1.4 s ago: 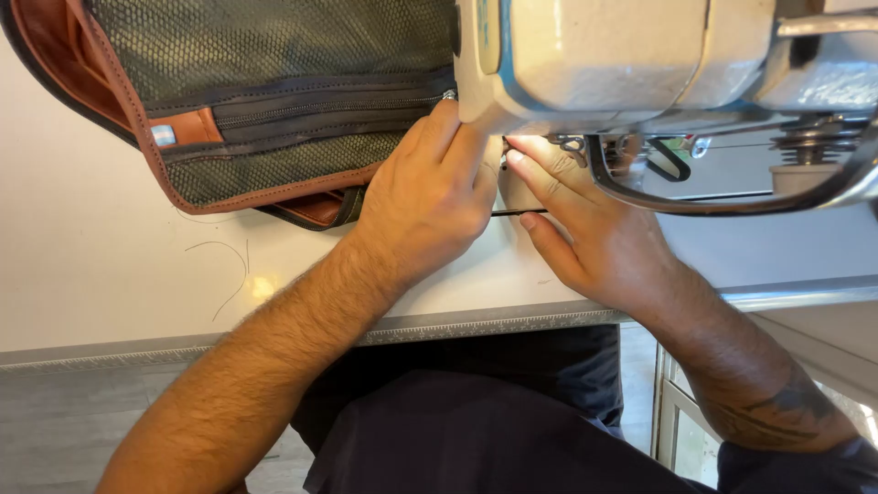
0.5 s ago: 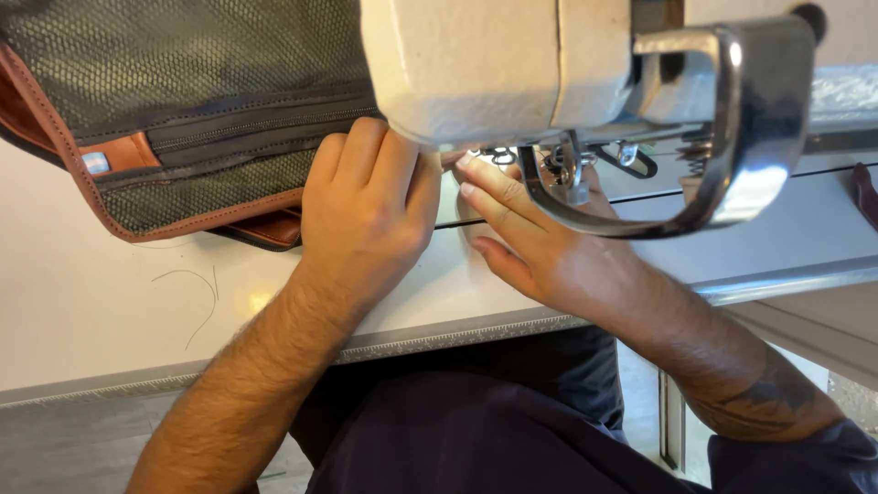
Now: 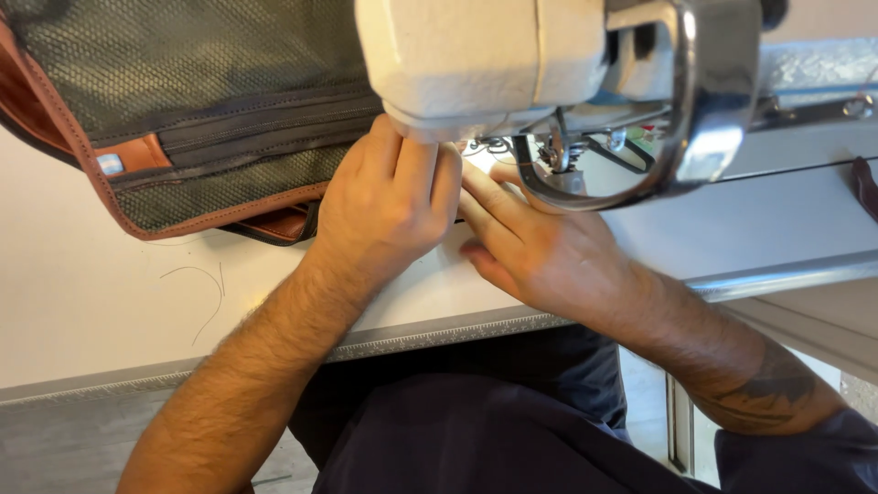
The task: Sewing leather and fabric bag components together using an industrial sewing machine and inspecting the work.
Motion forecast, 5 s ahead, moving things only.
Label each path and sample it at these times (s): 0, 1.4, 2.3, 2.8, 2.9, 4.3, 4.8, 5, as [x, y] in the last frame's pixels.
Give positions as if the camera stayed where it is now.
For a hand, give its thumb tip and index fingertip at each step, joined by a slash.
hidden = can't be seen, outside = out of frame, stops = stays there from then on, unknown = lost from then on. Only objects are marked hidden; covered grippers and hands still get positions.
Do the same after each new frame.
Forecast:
green mesh organizer bag with brown leather trim: [199, 93] [198, 41] [205, 52] [202, 47] [195, 46] [196, 53] [189, 39] [185, 36]
left hand: [418, 141]/[426, 171] [480, 114]/[426, 180] [467, 127]/[441, 144] [448, 134]/[447, 128] [441, 135]/[454, 117] [443, 124]/[455, 117] [429, 106]/[440, 115] [437, 120]/[453, 118]
right hand: [469, 234]/[452, 184] [394, 236]/[417, 180] [510, 187]/[500, 138] [495, 206]/[490, 134] [498, 207]/[485, 133] [501, 205]/[477, 145] [491, 207]/[485, 140] [492, 202]/[488, 138]

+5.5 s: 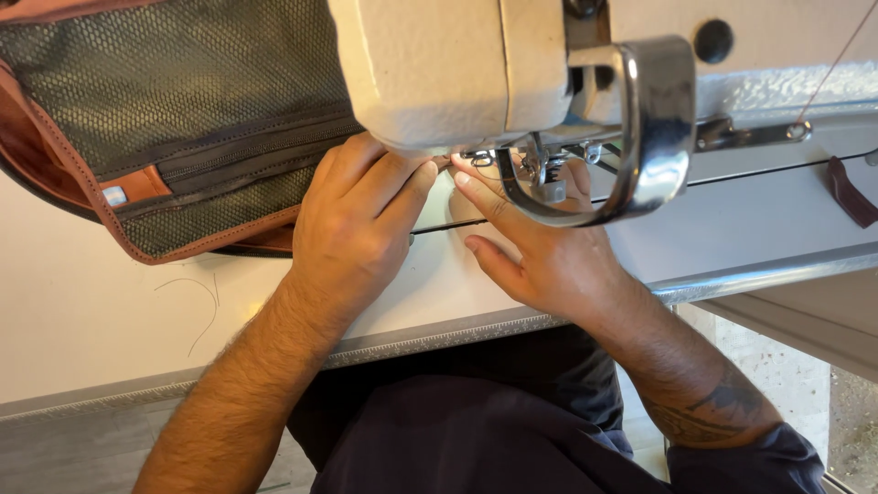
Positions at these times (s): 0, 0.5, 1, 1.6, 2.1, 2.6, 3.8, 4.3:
green mesh organizer bag with brown leather trim: [185, 107] [183, 109] [189, 113] [188, 117] [183, 116] [196, 117] [207, 135] [208, 130]
left hand: [418, 166]/[425, 168] [413, 162]/[426, 170] [400, 168]/[424, 160] [400, 162]/[417, 167] [401, 179]/[419, 162] [417, 175]/[412, 160] [420, 175]/[405, 178] [398, 185]/[413, 174]
right hand: [474, 231]/[461, 177] [472, 240]/[462, 177] [469, 236]/[462, 174] [472, 234]/[463, 171] [472, 236]/[457, 174] [457, 235]/[447, 175] [465, 232]/[443, 182] [461, 236]/[441, 182]

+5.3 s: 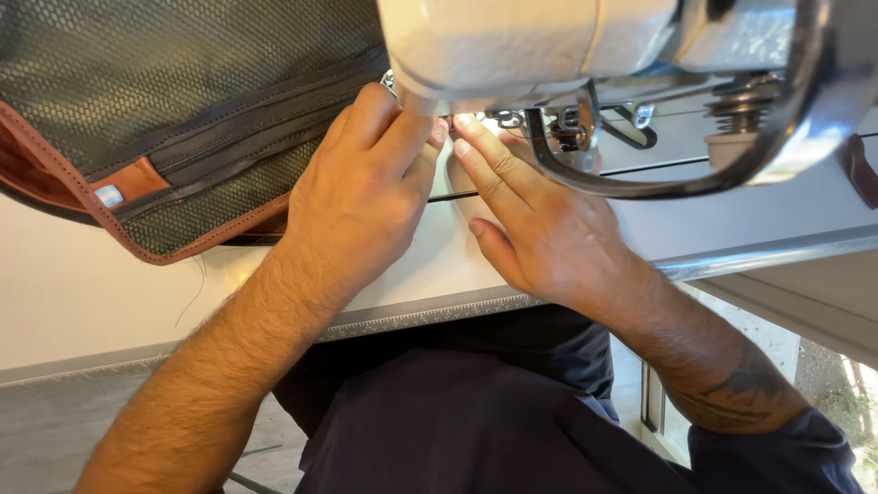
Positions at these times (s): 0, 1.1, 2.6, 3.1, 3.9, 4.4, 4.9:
green mesh organizer bag with brown leather trim: [192, 96] [195, 98] [195, 99] [194, 121] [184, 167] [164, 206] [205, 199]
left hand: [415, 143]/[433, 110] [430, 138]/[433, 118] [427, 134]/[432, 120] [418, 134]/[425, 106] [419, 125]/[411, 111] [291, 270]/[286, 268] [390, 318]/[383, 315]
right hand: [478, 209]/[459, 143] [466, 217]/[458, 145] [453, 225]/[456, 166] [463, 214]/[455, 154] [472, 215]/[458, 155] [478, 242]/[470, 192] [356, 271]/[345, 236]

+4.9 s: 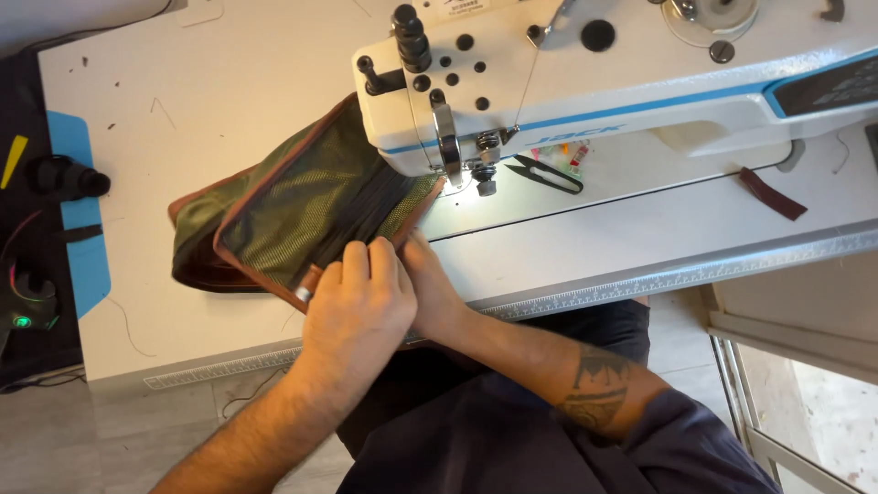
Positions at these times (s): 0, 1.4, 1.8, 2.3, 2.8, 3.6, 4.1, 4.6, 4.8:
green mesh organizer bag with brown leather trim: [313, 206] [320, 263] [317, 260] [319, 256] [312, 246] [305, 251] [309, 246] stops
left hand: [383, 263]/[381, 264] [457, 297]/[452, 273] [422, 240]/[425, 227] [431, 232]/[428, 217] [434, 248]/[420, 206] [408, 216]/[416, 201] [417, 225]/[421, 205] [433, 240]/[421, 201] [434, 242]/[424, 201]
right hand: [378, 273]/[375, 251] [506, 290]/[507, 307] [487, 214]/[482, 210] [446, 201]/[440, 200] [465, 201]/[431, 198] [445, 186]/[438, 190] [436, 184]/[432, 186] [448, 203]/[438, 197] [450, 193]/[451, 197]

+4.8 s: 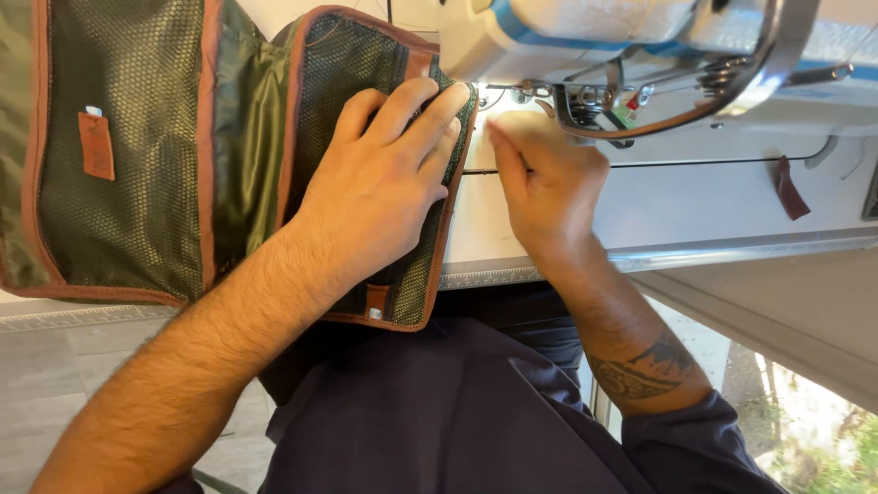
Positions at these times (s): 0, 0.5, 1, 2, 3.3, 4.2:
green mesh organizer bag with brown leather trim: [244, 154] [269, 205] [264, 198] [260, 203] [255, 201] [264, 198]
left hand: [445, 190]/[448, 127] [454, 177]/[459, 147] [461, 188]/[463, 144] [452, 202]/[482, 136] [457, 211]/[453, 132] [459, 203]/[453, 123]
right hand: [498, 127]/[493, 132] [489, 108]/[500, 142] [504, 127]/[483, 109] [498, 155]/[471, 127] [499, 180]/[462, 136] [498, 166]/[468, 131]

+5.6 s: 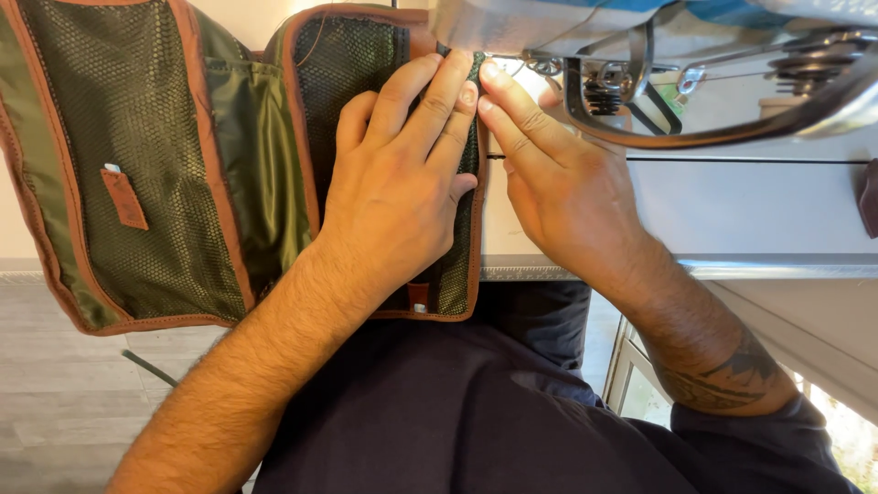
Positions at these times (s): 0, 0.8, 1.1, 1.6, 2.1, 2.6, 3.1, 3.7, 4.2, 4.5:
left hand: [466, 183]/[465, 94] [471, 181]/[468, 84] [468, 180]/[467, 89] [478, 159]/[471, 130] [477, 163]/[466, 115] [468, 176]/[465, 104] [464, 178]/[468, 103] [469, 173]/[473, 97] stops
right hand: [521, 154]/[481, 101] [520, 146]/[484, 99] [527, 155]/[499, 106] [518, 156]/[490, 111] [517, 157]/[493, 113] [515, 160]/[493, 110] [516, 157]/[490, 110] [517, 158]/[494, 107] [512, 160]/[491, 104] [507, 165]/[491, 107]

